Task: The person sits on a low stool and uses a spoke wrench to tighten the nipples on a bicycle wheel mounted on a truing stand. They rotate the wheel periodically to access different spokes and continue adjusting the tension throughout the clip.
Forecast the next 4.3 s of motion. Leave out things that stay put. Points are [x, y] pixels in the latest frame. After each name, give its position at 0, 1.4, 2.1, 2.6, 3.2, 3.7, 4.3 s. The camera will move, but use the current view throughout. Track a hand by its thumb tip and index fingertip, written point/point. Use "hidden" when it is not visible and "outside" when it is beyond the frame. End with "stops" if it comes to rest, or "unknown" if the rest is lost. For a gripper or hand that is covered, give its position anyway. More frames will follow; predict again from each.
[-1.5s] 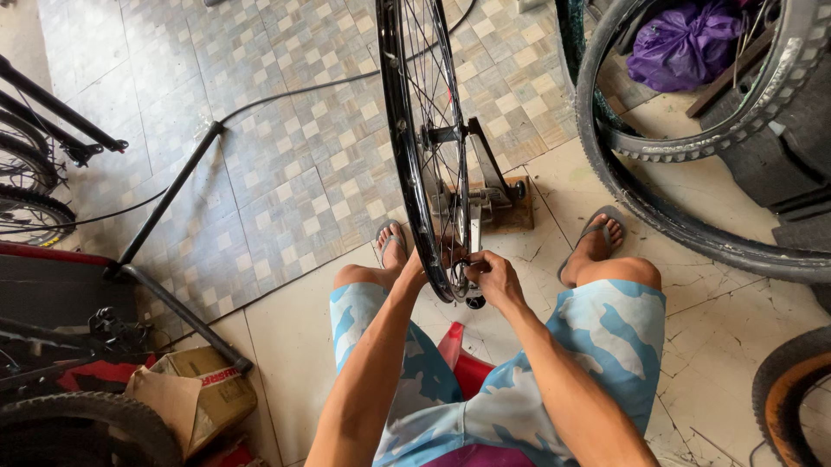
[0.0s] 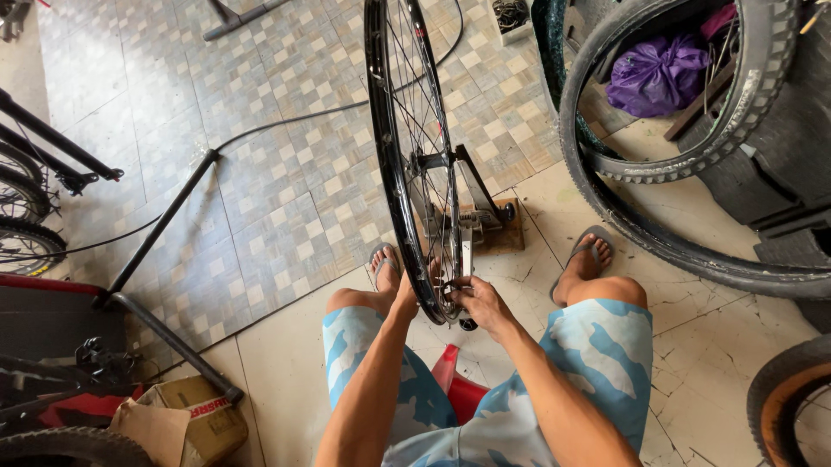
left hand: [436, 262]/[438, 272] [449, 275]/[448, 274] stops

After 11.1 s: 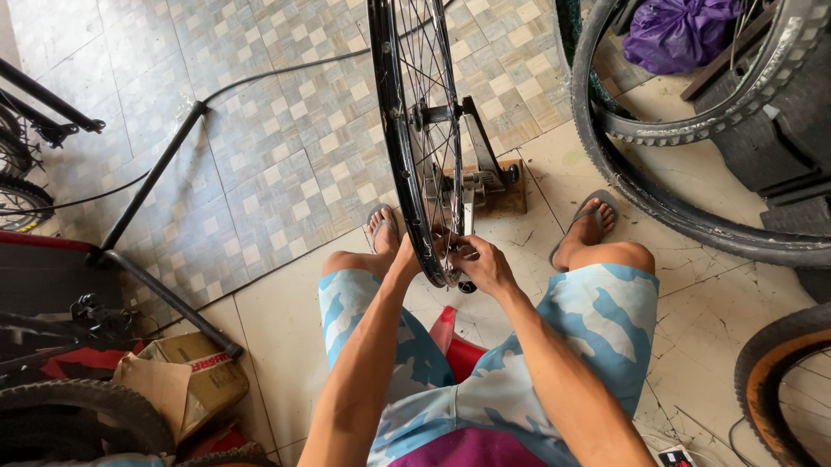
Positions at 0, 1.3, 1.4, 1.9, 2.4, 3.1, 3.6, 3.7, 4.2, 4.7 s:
right hand: [453, 259]/[453, 242] [458, 259]/[461, 246] [459, 252]/[454, 242] [458, 256]/[459, 248] [448, 262]/[457, 247] [463, 250]/[464, 252] [456, 256]/[453, 255] [460, 249]/[455, 250] stops

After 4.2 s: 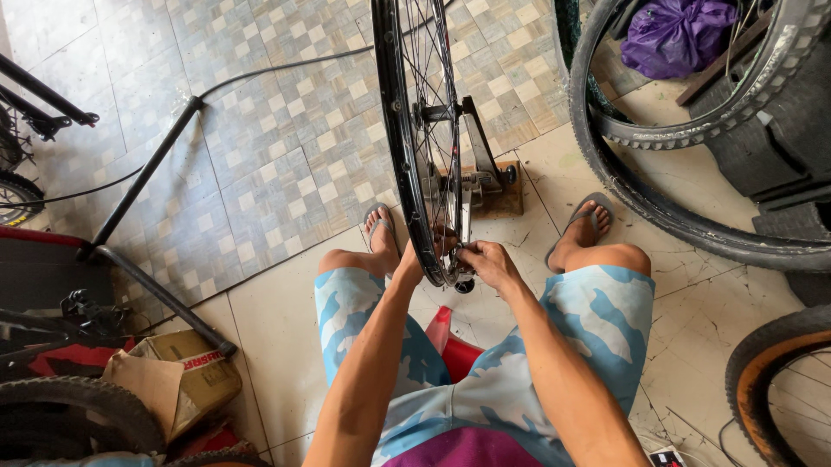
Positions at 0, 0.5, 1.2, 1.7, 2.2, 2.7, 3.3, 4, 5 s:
right hand: [459, 252]/[459, 255] [455, 255]/[458, 252] [458, 256]/[462, 251] [458, 255]/[455, 253] [459, 258]/[464, 247] [458, 262]/[458, 259] [463, 248]/[469, 249] [446, 266]/[466, 234] [465, 252]/[471, 257]

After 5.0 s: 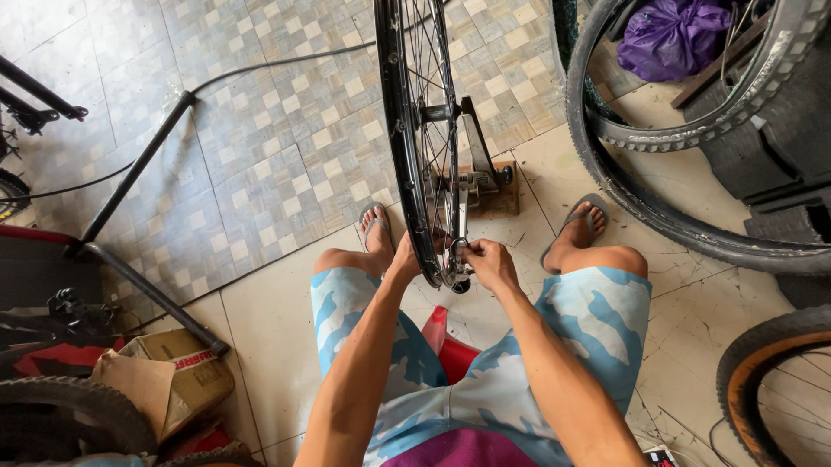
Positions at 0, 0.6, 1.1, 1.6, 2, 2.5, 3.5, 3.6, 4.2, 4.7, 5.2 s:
left hand: [449, 241]/[446, 240] [447, 236]/[442, 236] [449, 235]/[439, 238] [449, 239]/[441, 238] [451, 252]/[449, 239] [449, 249]/[447, 240] [451, 240]/[443, 235] [450, 243]/[445, 239] [454, 246]/[445, 240] [439, 228]/[441, 233] [450, 239]/[446, 235]
right hand: [460, 250]/[465, 255] [445, 256]/[454, 253] [453, 253]/[453, 242] [454, 255]/[455, 247] [449, 260]/[452, 248] [449, 251]/[452, 248] [447, 262]/[454, 247] [447, 261]/[451, 249] [458, 252]/[462, 247] [457, 248]/[452, 248] [461, 249]/[464, 252]

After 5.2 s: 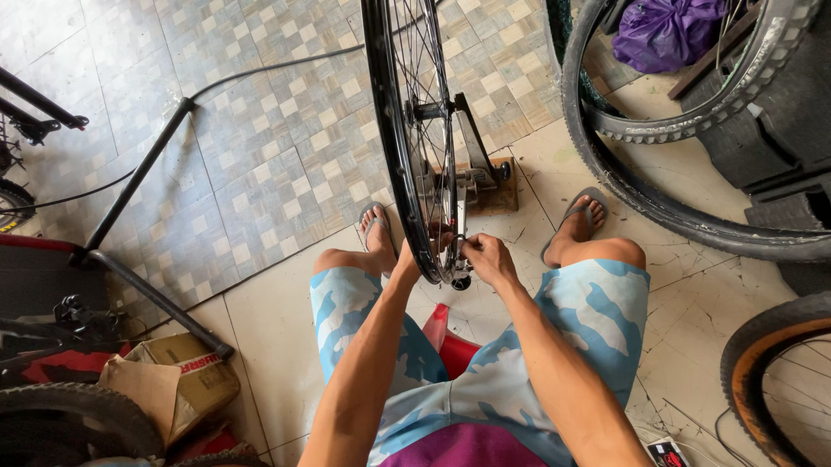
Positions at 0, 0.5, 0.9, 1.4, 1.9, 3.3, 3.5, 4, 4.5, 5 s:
left hand: [451, 235]/[446, 232] [450, 234]/[442, 232] [452, 233]/[445, 230] [453, 232]/[443, 232] [453, 232]/[441, 231] [452, 234]/[445, 237] [453, 235]/[445, 234] [445, 234]/[430, 224] [443, 230]/[438, 227] [451, 222]/[453, 220]
right hand: [462, 246]/[465, 248] [449, 249]/[453, 246] [455, 257]/[454, 241] [457, 251]/[458, 245] [453, 251]/[453, 249] [454, 254]/[450, 250] [460, 258]/[453, 244] [455, 247]/[446, 252] [484, 217]/[479, 227] [469, 231]/[471, 238]

